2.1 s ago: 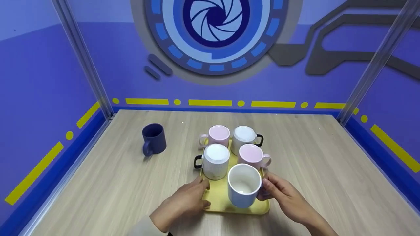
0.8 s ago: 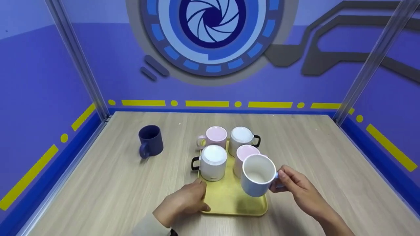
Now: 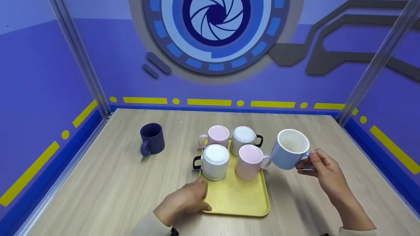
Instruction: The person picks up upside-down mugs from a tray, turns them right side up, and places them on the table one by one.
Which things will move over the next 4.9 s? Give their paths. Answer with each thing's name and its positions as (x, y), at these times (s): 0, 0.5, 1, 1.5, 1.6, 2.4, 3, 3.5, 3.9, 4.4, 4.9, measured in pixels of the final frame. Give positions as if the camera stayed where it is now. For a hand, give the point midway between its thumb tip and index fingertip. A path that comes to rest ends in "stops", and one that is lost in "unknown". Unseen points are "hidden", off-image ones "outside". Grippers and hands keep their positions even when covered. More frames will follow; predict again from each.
light blue mug with white inside: (290, 149) (293, 140) (289, 140) (280, 139) (279, 138) stops
left hand: (210, 205) (210, 205) (209, 205) (209, 205) (209, 205) (209, 205) (209, 205) (209, 205) (209, 205) (209, 204) (221, 198)
right hand: (309, 157) (305, 152) (295, 151) (286, 149) (285, 148) (282, 146) (282, 147) (282, 147) (282, 147) (289, 150) (286, 155)

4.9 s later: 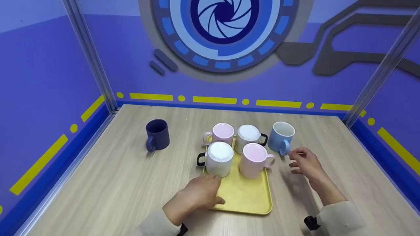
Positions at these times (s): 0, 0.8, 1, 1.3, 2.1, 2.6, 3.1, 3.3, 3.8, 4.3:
pink mug: (253, 161) (254, 161) (254, 161) (253, 160) (256, 160) (254, 165) (246, 174) (243, 177) stops
left hand: (224, 195) (250, 166) (251, 161) (251, 159) (253, 160) (254, 164) (247, 173) (245, 177) stops
right hand: (291, 155) (275, 157) (270, 159) (269, 162) (274, 161) (272, 166) (264, 175) (261, 177) (257, 180) (256, 179)

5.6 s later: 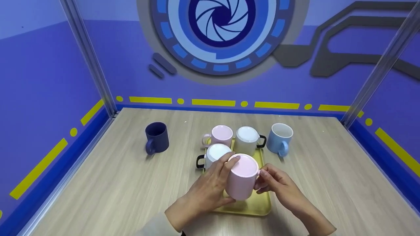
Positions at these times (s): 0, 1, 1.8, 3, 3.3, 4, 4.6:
pink mug: (241, 177) (243, 185) (241, 181) (240, 189) (241, 191) (242, 187) (242, 187)
left hand: (240, 182) (239, 185) (240, 183) (241, 180) (242, 180) (246, 184) (247, 191)
right hand: (261, 176) (261, 180) (267, 195) (258, 198) (260, 197) (262, 192) (261, 190)

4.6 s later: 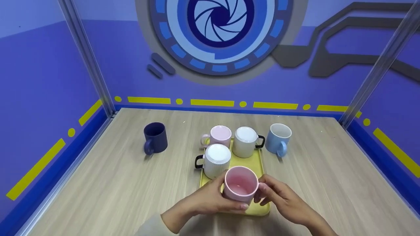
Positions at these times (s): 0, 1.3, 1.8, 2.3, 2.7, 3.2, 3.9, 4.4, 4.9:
pink mug: (240, 187) (242, 187) (244, 187) (245, 187) (246, 186) (250, 184) (273, 173) (296, 161) (307, 154)
left hand: (246, 191) (242, 193) (222, 196) (215, 195) stops
right hand: (259, 190) (260, 189) (263, 189) (264, 188) (266, 189) (270, 187) (293, 178) (312, 171) (316, 163)

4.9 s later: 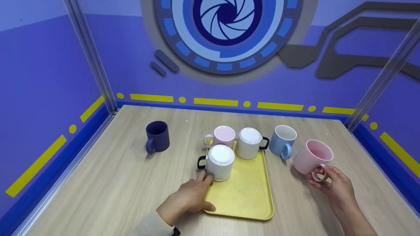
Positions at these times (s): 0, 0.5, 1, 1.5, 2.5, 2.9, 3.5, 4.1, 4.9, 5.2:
pink mug: (313, 158) (309, 152) (308, 148) (307, 146) stops
left hand: (217, 197) (217, 197) (217, 197) (217, 197) (217, 197) (218, 196) (216, 189) (202, 162) (206, 159) (207, 162)
right hand: (322, 168) (317, 161) (315, 155) (313, 153) (316, 153) (322, 157) (313, 166) (285, 168) (242, 171) (235, 173)

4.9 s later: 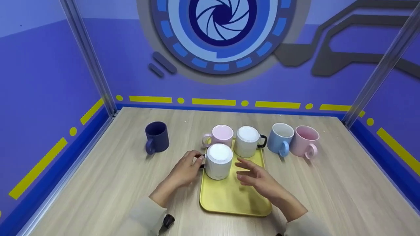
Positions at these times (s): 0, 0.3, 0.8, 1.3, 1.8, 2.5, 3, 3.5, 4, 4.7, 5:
white ribbed mug with black handle: (219, 161) (218, 162) (219, 164) (222, 163) (227, 165) (239, 175) (242, 179) stops
left hand: (205, 158) (205, 160) (207, 165) (210, 165) (213, 166) (222, 174) (225, 177) (227, 175) (225, 184) stops
right hand: (240, 169) (234, 171) (233, 172) (237, 173) (244, 172) (246, 177) (244, 181) (243, 180) (245, 178) stops

